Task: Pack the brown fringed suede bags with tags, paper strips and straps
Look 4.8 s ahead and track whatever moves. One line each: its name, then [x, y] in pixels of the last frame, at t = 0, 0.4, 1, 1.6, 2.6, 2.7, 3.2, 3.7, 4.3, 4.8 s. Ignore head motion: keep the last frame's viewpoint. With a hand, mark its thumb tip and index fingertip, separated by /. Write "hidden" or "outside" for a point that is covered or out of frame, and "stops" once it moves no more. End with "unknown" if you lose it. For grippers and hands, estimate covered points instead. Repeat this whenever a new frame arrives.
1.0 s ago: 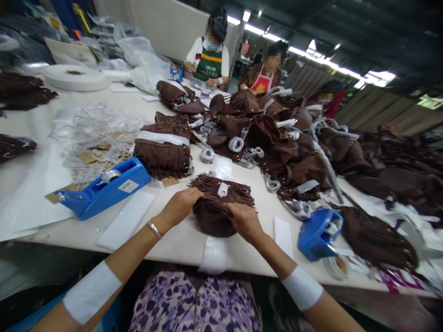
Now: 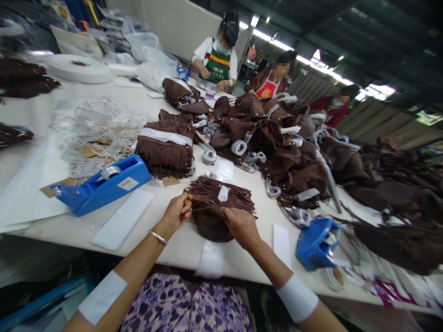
brown fringed suede bag: [219, 207] [219, 207] [220, 208] [221, 207] [223, 209] [224, 209] [226, 206] [228, 204] [239, 211] [236, 208]
left hand: [191, 190]/[197, 199] [183, 199]/[184, 202] [189, 209]/[186, 208] [206, 215]/[204, 210] [205, 218]/[204, 209] [203, 218]/[204, 211] [232, 230]/[240, 212] [232, 245]/[237, 214] [231, 232]/[240, 217] [231, 231]/[239, 216]
right hand: [226, 217]/[222, 211] [228, 217]/[223, 210] [228, 217]/[223, 210] [230, 221]/[222, 214] [226, 243]/[218, 225] [225, 245]/[218, 226] [222, 247]/[224, 229] [250, 238]/[246, 221] [267, 230]/[270, 217] [252, 226]/[247, 224]

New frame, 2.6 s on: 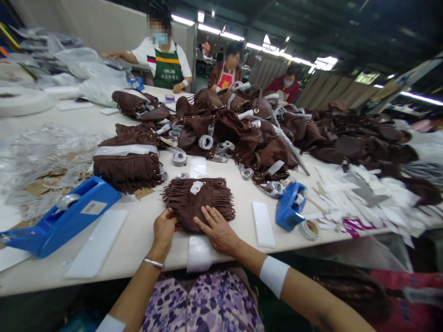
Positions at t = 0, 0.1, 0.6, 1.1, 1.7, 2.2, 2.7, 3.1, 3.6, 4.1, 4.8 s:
brown fringed suede bag: [198, 203] [198, 202] [200, 199] [201, 196] [210, 200] [208, 198] [208, 197] [205, 198] [208, 198] [205, 197] [201, 199]
left hand: [181, 216]/[181, 209] [179, 216]/[180, 210] [210, 219]/[213, 200] [214, 232]/[211, 203] [210, 221]/[215, 205] [210, 220]/[215, 205] [210, 217]/[212, 201] [209, 218]/[212, 203] [210, 218]/[213, 200] [210, 218]/[216, 203] [208, 212]/[210, 200]
right hand: [208, 232]/[195, 219] [208, 234]/[196, 219] [203, 237]/[203, 221] [229, 220]/[222, 207] [240, 208]/[241, 196] [226, 209]/[223, 209] [223, 217]/[224, 200] [219, 212]/[218, 206] [241, 197]/[239, 193] [222, 216]/[225, 214] [223, 215]/[224, 211]

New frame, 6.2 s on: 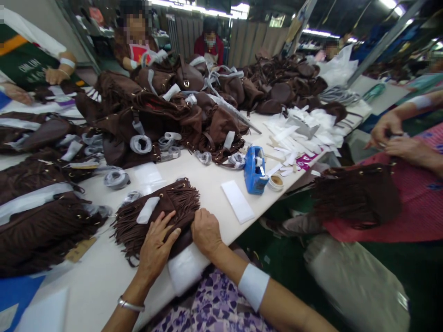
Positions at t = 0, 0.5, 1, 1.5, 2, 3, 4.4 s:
left hand: [179, 230]/[180, 221] [183, 241]/[182, 222] [186, 242]/[183, 221] [185, 242]/[189, 221] [194, 243]/[192, 226] [194, 229]/[203, 221] [191, 228]/[193, 224]
right hand: [195, 222]/[195, 219] [203, 224]/[202, 222] [196, 227]/[186, 219] [205, 227]/[196, 223] [175, 182]/[182, 181] [172, 176]/[179, 179] [175, 196]/[166, 187]

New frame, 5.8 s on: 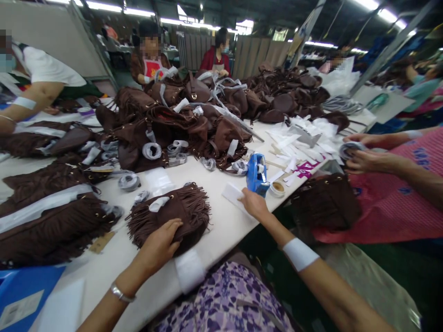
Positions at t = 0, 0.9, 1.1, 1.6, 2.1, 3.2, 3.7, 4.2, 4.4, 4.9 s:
brown fringed suede bag: [170, 218] [166, 214] [165, 214] [167, 215] [166, 217] [167, 222] [164, 223] [167, 221] [163, 221] [161, 220]
white foam pad: [236, 197] [180, 245] [180, 244] [197, 237] [194, 241] hidden hidden hidden hidden hidden
left hand: [176, 239]/[183, 224] [155, 242]/[176, 221] [146, 247]/[175, 222] [169, 257]/[184, 233] [172, 251]/[185, 234] [170, 253]/[179, 237] [170, 254]/[176, 240] [95, 286]/[103, 264] [132, 270]/[137, 255] [143, 243]/[144, 245]
right hand: [241, 199]/[244, 195] [185, 244]/[190, 246] [185, 244]/[188, 245] [188, 239]/[189, 240] [208, 236]/[198, 220] [188, 244]/[179, 234] [181, 253]/[164, 238] [184, 244]/[165, 237] stops

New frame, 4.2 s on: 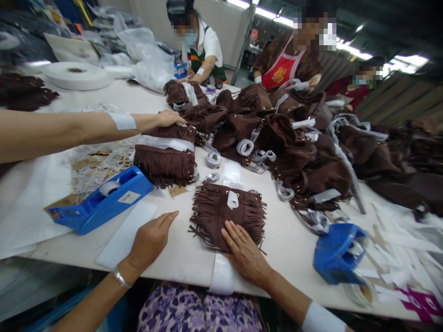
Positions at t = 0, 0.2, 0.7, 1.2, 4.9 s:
left hand: [168, 225]/[179, 213] [192, 236]/[199, 227] [212, 225]/[206, 223] [185, 229]/[186, 226] [197, 282]/[194, 283]

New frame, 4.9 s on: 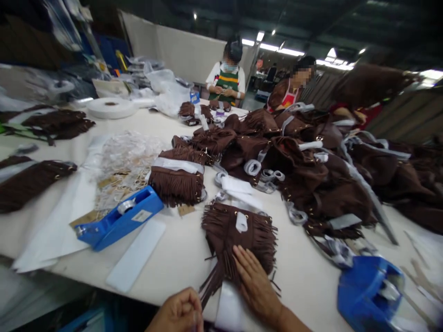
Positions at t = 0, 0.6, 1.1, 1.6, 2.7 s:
left hand: [202, 317]/[199, 318] [208, 298]/[211, 306] [214, 239]/[216, 236] [214, 236]/[215, 229] [205, 248]/[210, 244]
right hand: [247, 280]/[232, 258] [247, 282]/[232, 258] [245, 271]/[231, 259] [254, 264]/[245, 244] [240, 283]/[238, 253]

